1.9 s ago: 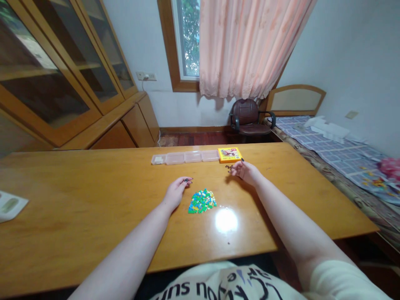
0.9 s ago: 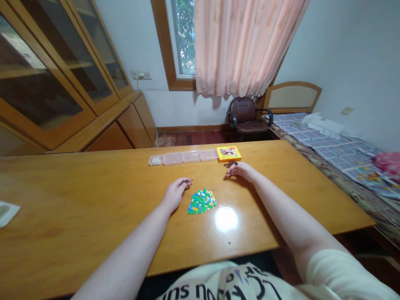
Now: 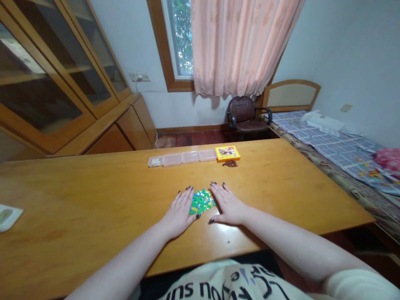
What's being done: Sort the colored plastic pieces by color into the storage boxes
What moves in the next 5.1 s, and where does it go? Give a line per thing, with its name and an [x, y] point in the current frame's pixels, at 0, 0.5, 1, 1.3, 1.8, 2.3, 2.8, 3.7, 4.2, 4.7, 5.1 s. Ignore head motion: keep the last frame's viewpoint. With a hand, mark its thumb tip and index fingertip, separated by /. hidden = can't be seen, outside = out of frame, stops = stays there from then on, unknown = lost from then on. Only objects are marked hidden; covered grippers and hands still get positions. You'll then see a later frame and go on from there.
pile of multicolored plastic pieces: [202, 201] [202, 186] [201, 181] [202, 181] [200, 178] stops
left hand: [198, 213]/[196, 191] [200, 192]/[202, 178] [198, 189]/[195, 173] [198, 187]/[198, 174] [195, 184]/[194, 172] [198, 187]/[201, 184] [190, 187]/[195, 185] [188, 184]/[192, 183] [203, 198]/[209, 193] unknown
right hand: [210, 222]/[208, 188] [198, 197]/[199, 176] [202, 193]/[203, 170] [201, 190]/[202, 172] [206, 182]/[206, 169] [208, 181]/[205, 181] [209, 180]/[206, 180] [207, 181]/[208, 189] [209, 172]/[205, 173] stops

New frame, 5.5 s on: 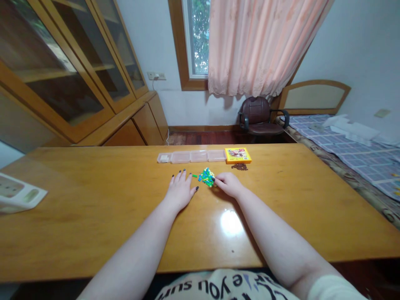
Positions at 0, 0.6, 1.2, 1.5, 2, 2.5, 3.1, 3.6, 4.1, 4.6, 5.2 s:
left hand: [197, 188]/[192, 177] [201, 190]/[207, 186] [201, 189]/[205, 187] [202, 196]/[209, 195] [196, 194]/[203, 192] [195, 190]/[201, 186] [198, 191]/[204, 186] [200, 192]/[206, 188] [194, 186]/[197, 186] [200, 191]/[205, 186] [203, 193]/[210, 186]
right hand: [213, 180]/[218, 188] [213, 181]/[217, 189] [212, 181]/[217, 189] [211, 183]/[216, 191] [209, 186]/[205, 184] [210, 187]/[205, 185] [213, 179]/[218, 188] [210, 183]/[214, 190] [212, 178]/[216, 186] stops

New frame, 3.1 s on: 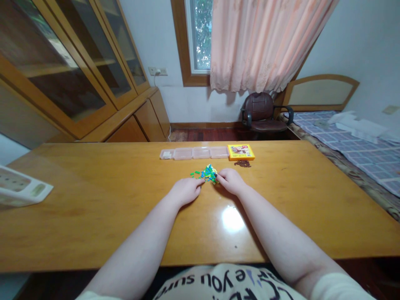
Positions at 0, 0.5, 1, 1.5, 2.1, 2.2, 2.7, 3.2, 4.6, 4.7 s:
left hand: [200, 187]/[206, 183] [203, 188]/[209, 185] [197, 183]/[199, 183] [203, 187]/[207, 183] [205, 190]/[213, 182] [206, 190]/[213, 184] [205, 189]/[211, 185] [200, 184]/[204, 179] [204, 187]/[208, 183] [208, 191]/[214, 185]

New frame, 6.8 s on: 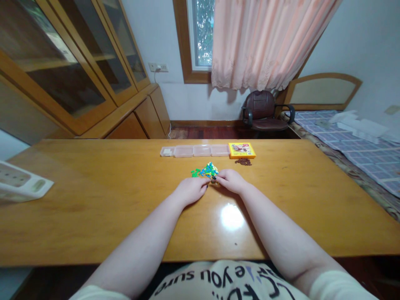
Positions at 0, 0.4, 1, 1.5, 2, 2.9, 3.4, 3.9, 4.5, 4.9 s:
left hand: [207, 186]/[212, 182] [205, 187]/[210, 184] [204, 188]/[209, 185] [204, 186]/[209, 182] [206, 186]/[212, 181] [201, 182]/[204, 180] [202, 185]/[206, 183] [206, 188]/[213, 182] [200, 180]/[202, 179] [198, 180]/[199, 179]
right hand: [215, 177]/[219, 184] [218, 172]/[221, 180] [216, 174]/[218, 181] [216, 174]/[219, 181] [215, 176]/[218, 183] [212, 180]/[216, 186] [215, 175]/[219, 182] [215, 175]/[217, 181] [214, 179]/[210, 177] [212, 180]/[209, 176]

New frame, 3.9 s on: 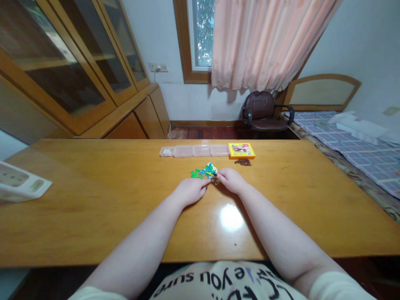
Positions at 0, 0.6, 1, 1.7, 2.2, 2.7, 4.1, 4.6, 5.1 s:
left hand: [205, 188]/[212, 182] [199, 180]/[202, 179] [197, 180]/[199, 179] [197, 183]/[198, 178] [204, 185]/[205, 178] [205, 186]/[208, 182] [206, 187]/[209, 179] [205, 184]/[207, 176] [199, 181]/[200, 175]
right hand: [215, 175]/[217, 182] [213, 179]/[209, 177] [212, 181]/[208, 177] [211, 182]/[211, 184] [212, 180]/[212, 183] [214, 178]/[213, 181] [215, 177]/[216, 181] [217, 174]/[215, 176] [212, 181]/[209, 179]

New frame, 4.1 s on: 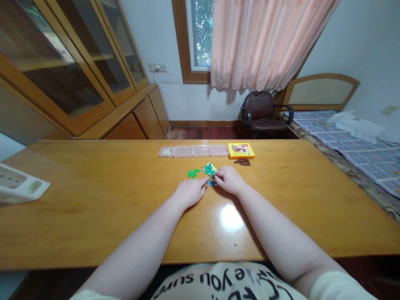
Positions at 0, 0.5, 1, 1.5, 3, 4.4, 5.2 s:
left hand: [205, 187]/[209, 179] [204, 185]/[207, 177] [198, 181]/[199, 175] [202, 181]/[204, 177] [204, 182]/[207, 179] [200, 184]/[203, 182] [201, 181]/[205, 174]
right hand: [214, 178]/[215, 182] [217, 174]/[215, 176] [212, 181]/[209, 179] [213, 178]/[211, 178] [216, 178]/[211, 177] [214, 177]/[209, 174] [211, 180]/[207, 177]

